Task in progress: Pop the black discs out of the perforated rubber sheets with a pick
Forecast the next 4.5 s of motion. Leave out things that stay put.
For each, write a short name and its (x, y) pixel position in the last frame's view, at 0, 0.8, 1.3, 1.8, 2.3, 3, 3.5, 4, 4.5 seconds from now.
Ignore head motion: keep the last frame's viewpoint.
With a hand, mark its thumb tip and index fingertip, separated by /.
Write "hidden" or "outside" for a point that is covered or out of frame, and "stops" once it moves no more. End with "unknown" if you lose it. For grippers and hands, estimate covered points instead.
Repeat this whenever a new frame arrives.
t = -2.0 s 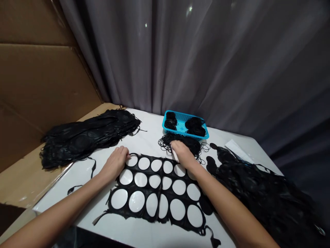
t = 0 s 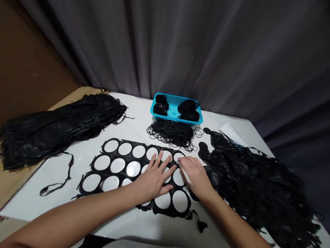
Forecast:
white pen-shaped pick: (185, 174) (203, 174) (198, 189) (187, 200) (191, 153) (174, 175) (193, 135) (165, 160) (159, 173)
small bunch of thin black rubber rings: hidden hidden hidden hidden (178, 156) (165, 160) (180, 141) (150, 157) (151, 158)
left hand: (172, 187)/(177, 166) (169, 208)/(175, 186) (169, 207)/(176, 187) (167, 205)/(176, 187) (163, 198)/(167, 175) (161, 198)/(167, 178) (158, 202)/(164, 178) (149, 190)/(152, 171) (148, 191)/(152, 171)
right hand: (184, 165)/(178, 163) (184, 174)/(185, 176) (182, 185)/(185, 193) (187, 184)/(179, 181) (178, 155)/(178, 158) (167, 170)/(163, 172) (179, 137)/(182, 141) (152, 163)/(155, 167) (153, 168)/(147, 170)

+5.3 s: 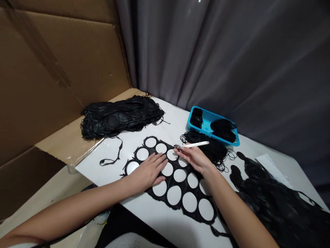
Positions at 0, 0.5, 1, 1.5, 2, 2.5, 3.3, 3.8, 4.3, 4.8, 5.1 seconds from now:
white pen-shaped pick: (195, 145) (184, 156) (196, 136) (184, 134) (170, 148) (175, 143) (159, 142) (157, 145) (188, 119) (153, 149) (150, 156)
small bunch of thin black rubber rings: (178, 149) (174, 153) (190, 135) (169, 141) (160, 147) (168, 140) (146, 143) (146, 143) (175, 122) (144, 146) (146, 148)
left hand: (166, 177)/(169, 162) (166, 179)/(169, 162) (165, 179)/(168, 162) (157, 171)/(157, 155) (156, 171)/(157, 155) (156, 171)/(157, 156) (149, 165)/(147, 151) (149, 165)/(147, 151) (148, 163)/(145, 148) (137, 177)/(139, 165) (137, 177)/(139, 165)
right hand: (180, 147)/(185, 147) (172, 157)/(176, 160) (194, 137)/(192, 138) (168, 137)/(176, 140) (161, 151)/(163, 153) (173, 141)/(171, 142) (148, 145)/(152, 147) (149, 147)/(150, 151) (173, 120)/(178, 121) (141, 155)/(148, 156) (141, 159)/(143, 162)

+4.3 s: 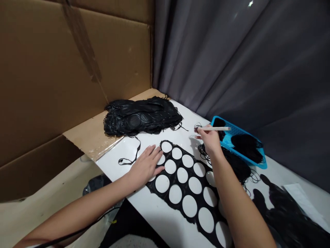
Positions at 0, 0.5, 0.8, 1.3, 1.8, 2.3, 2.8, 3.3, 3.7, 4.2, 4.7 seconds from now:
white pen-shaped pick: (214, 129) (174, 155) (170, 162) (201, 135) (187, 166) (184, 171) (216, 148) (203, 177) (199, 183) (220, 159) (223, 184)
small bunch of thin black rubber rings: (198, 130) (165, 150) (166, 153) (189, 138) (174, 162) (172, 163) (198, 148) (189, 169) (187, 170) (210, 156) (204, 176)
left hand: (165, 168)/(163, 152) (154, 182)/(157, 169) (154, 181)/(156, 168) (153, 181)/(155, 169) (165, 190)/(168, 174) (164, 190)/(167, 175) (162, 188)/(166, 174) (175, 195)/(180, 182) (172, 196)/(179, 182) (171, 194)/(178, 183) (188, 204)/(195, 189)
right hand: (197, 127)/(202, 130) (162, 160)/(168, 162) (160, 163)/(162, 167) (190, 135)/(190, 138) (173, 168)/(179, 172) (171, 172)/(175, 178) (200, 144)/(203, 149) (187, 176)/(192, 182) (185, 179)/(188, 186) (214, 157)/(211, 158) (204, 181)/(208, 187)

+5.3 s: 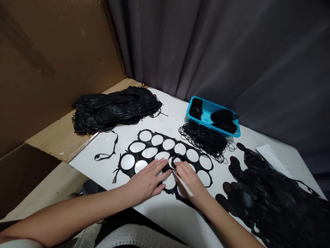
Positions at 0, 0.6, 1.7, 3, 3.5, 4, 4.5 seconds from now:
white pen-shaped pick: (183, 183) (192, 165) (232, 155) (206, 178) (206, 177) (218, 163) (245, 170)
small bunch of thin black rubber rings: (175, 163) (175, 163) (207, 154) (192, 167) (191, 167) (209, 157) (220, 167)
left hand: (164, 184)/(171, 171) (164, 184)/(172, 172) (166, 181)/(173, 172) (176, 188)/(185, 176) (175, 188)/(185, 177) (175, 188)/(184, 177) (192, 198)/(200, 181)
right hand: (176, 172)/(173, 175) (178, 167)/(178, 172) (211, 150)/(219, 156) (190, 174)/(192, 180) (191, 172)/(192, 178) (215, 158)/(210, 157) (223, 166)/(229, 169)

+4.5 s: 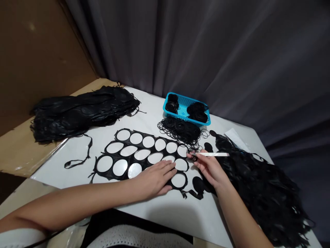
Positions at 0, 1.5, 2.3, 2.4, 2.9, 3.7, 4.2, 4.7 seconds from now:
white pen-shaped pick: (211, 154) (198, 196) (188, 208) (204, 188) (216, 165) (205, 168) (183, 183) (171, 204)
small bunch of thin black rubber rings: (193, 156) (185, 179) (184, 179) (196, 171) (194, 167) (199, 168) (176, 174) (170, 176)
left hand: (171, 188)/(177, 172) (165, 203)/(175, 191) (164, 204)/(174, 192) (164, 203)/(174, 192) (169, 196)/(177, 185) (164, 177)/(165, 176) (157, 199)/(162, 185) (155, 200)/(163, 186)
right hand: (195, 153)/(201, 155) (181, 189)/(183, 197) (184, 191)/(177, 190) (199, 176)/(193, 174) (196, 163)/(202, 166) (203, 165)/(207, 166) (167, 182)/(170, 188) (170, 188)/(162, 187)

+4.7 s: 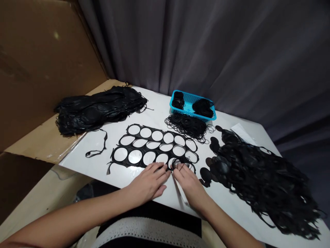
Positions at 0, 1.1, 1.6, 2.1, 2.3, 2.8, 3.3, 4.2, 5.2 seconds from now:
black perforated rubber sheet: (156, 148) (157, 151) (158, 151) (158, 151) (158, 151) (157, 151) (157, 152) (157, 154) (157, 156)
white pen-shaped pick: (180, 188) (193, 150) (180, 168) (170, 188) (191, 156) (187, 141) (165, 166) (188, 135) (147, 165)
small bunch of thin black rubber rings: (178, 164) (186, 145) (173, 159) (169, 164) (184, 144) (168, 149) (158, 160) (176, 138) (139, 161)
left hand: (165, 185)/(172, 173) (160, 185)/(169, 173) (158, 189)/(163, 174) (158, 188)/(163, 175) (158, 188)/(163, 175) (151, 190)/(161, 178) (144, 186)/(149, 174) (143, 187)/(150, 175) (129, 184)/(136, 173)
right hand: (178, 174)/(171, 173) (187, 146)/(189, 146) (167, 169)/(166, 173) (167, 177)/(160, 178) (188, 150)/(185, 153) (172, 143)/(175, 145) (152, 169)/(153, 174) (174, 134)/(179, 138) (138, 167)/(141, 172)

